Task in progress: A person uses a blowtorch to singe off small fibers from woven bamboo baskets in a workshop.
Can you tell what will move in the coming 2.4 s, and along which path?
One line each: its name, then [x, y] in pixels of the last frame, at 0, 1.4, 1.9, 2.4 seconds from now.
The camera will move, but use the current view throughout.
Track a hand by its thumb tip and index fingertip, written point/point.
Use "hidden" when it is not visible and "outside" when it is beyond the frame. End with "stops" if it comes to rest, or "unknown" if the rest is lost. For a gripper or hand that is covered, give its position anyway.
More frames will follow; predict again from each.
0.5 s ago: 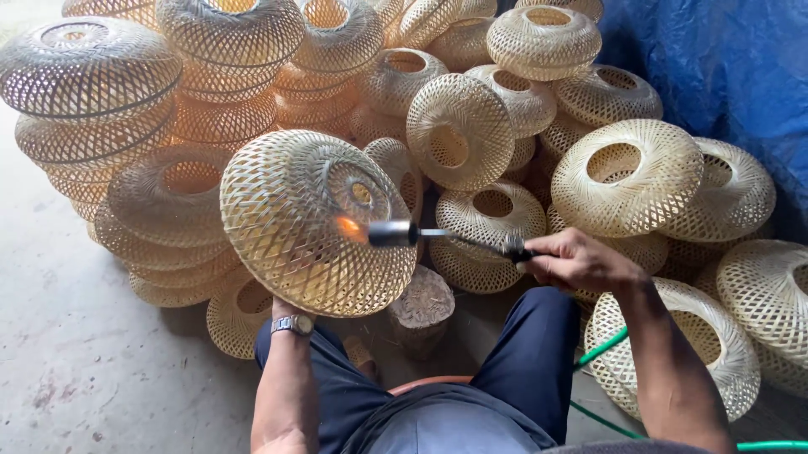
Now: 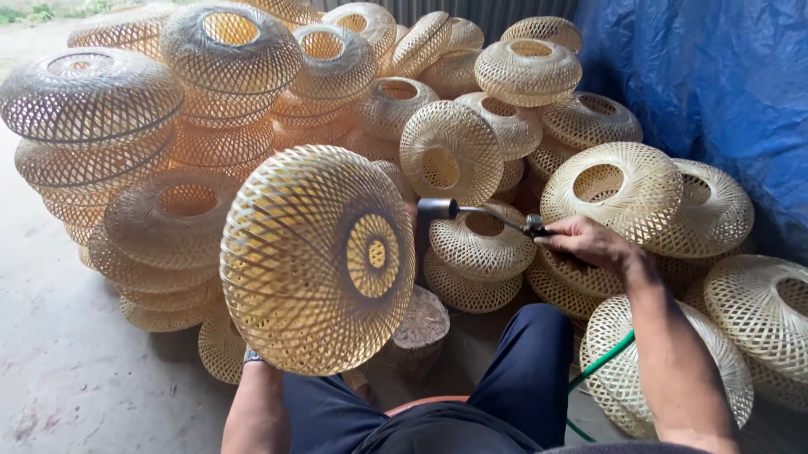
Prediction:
woven bamboo basket: [318, 260] [306, 248] [349, 256] [314, 244]
gas blowtorch with green hose: [492, 213] [491, 242] [433, 210] [478, 271]
left hand: [265, 278]/[295, 258] [274, 280]/[304, 264] [287, 267]/[301, 240] [250, 256]/[272, 230]
right hand: [540, 243]/[537, 252] [547, 268]/[540, 275] [498, 235]/[489, 238] [534, 294]/[525, 299]

